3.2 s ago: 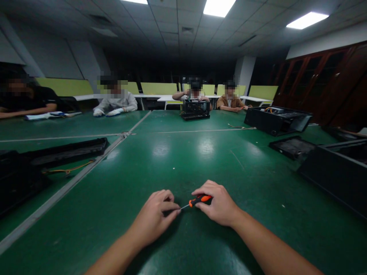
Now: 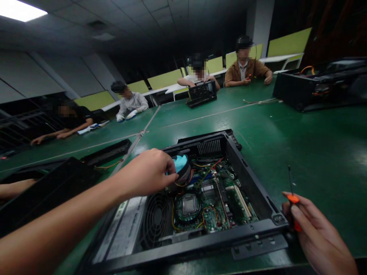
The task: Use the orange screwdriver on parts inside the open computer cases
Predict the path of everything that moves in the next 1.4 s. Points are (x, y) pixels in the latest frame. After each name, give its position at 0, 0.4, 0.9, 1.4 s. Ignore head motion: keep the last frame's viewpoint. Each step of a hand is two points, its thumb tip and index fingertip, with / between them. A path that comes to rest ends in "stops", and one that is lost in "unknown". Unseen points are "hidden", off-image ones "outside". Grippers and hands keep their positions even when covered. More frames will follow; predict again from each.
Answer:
open black computer case with blue fan: (192, 205) (194, 202) (197, 200) (199, 198)
blue CPU cooler fan: (178, 168) (184, 197) (192, 199) (186, 200)
left hand: (175, 176)/(172, 181) (181, 226)/(175, 235) (181, 219)/(206, 180) (179, 222)/(196, 177)

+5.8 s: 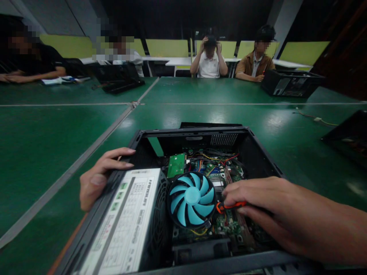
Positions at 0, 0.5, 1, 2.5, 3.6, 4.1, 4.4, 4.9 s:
orange and black screwdriver: (227, 205) (222, 209) (173, 237) (164, 166) (316, 218) outside (242, 237) (209, 188)
open black computer case with blue fan: hidden (189, 210) (160, 219) (158, 225) hidden outside (10, 207) outside
black case front panel: (211, 125) (211, 125) (211, 125) (211, 125) (211, 125) (222, 137) (179, 143) (56, 123)
right hand: (245, 211)/(222, 207) (247, 211)/(224, 214) (196, 250)/(169, 250) (171, 168)/(160, 174) (328, 176)/(301, 163) (254, 265)/(237, 191) unknown

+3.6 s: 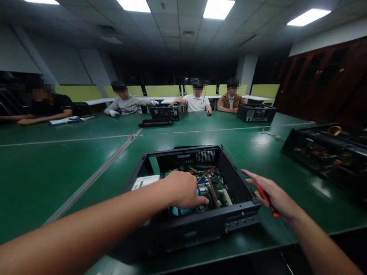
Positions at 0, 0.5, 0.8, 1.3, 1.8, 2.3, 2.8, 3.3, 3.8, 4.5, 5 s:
orange and black screwdriver: (265, 198) (243, 244) (220, 217) (199, 192) (197, 183) (193, 188) (193, 187) (194, 189) stops
open black computer case with blue fan: (186, 200) (165, 221) (74, 198) (55, 169) (88, 164) stops
black case front panel: (196, 147) (206, 152) (177, 160) (101, 149) stops
left hand: (193, 184)/(177, 186) (179, 175)/(171, 181) (165, 156)/(151, 167) (136, 157)/(128, 148) (186, 190)/(188, 189) (179, 187)/(182, 187) (183, 192)/(184, 195) (182, 191)/(183, 194) stops
right hand: (264, 168)/(254, 164) (218, 216)/(214, 185) unknown

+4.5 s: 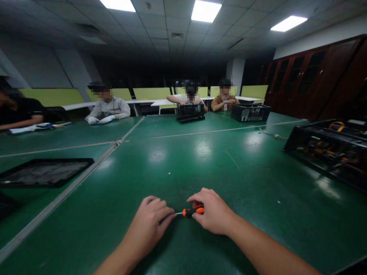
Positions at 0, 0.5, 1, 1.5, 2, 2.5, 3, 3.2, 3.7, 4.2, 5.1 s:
right hand: (195, 217)/(187, 204) (195, 217)/(188, 204) (195, 214)/(188, 205) (196, 216)/(189, 208) (196, 217)/(188, 208) (197, 218)/(188, 208) (197, 217)/(187, 208) (196, 217)/(187, 208) (197, 219)/(188, 209) (197, 220)/(188, 212) (197, 214)/(188, 207)

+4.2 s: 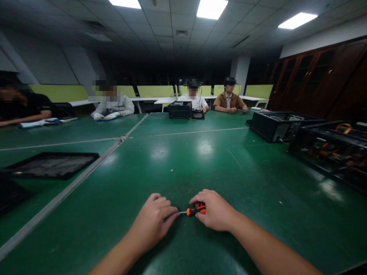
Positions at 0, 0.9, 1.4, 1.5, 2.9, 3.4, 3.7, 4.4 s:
left hand: (177, 212)/(178, 217) (180, 213)/(181, 216) (177, 209)/(178, 210) (176, 208)/(178, 208) (176, 209)/(179, 212) (178, 213)/(180, 215) (175, 209)/(179, 211) (178, 214)/(181, 216)
right hand: (199, 216)/(190, 208) (198, 210)/(189, 203) (195, 214)/(190, 206) (195, 214)/(189, 206) (196, 213)/(189, 203) (196, 211)/(188, 201) (196, 213)/(189, 203) (199, 209)/(190, 200)

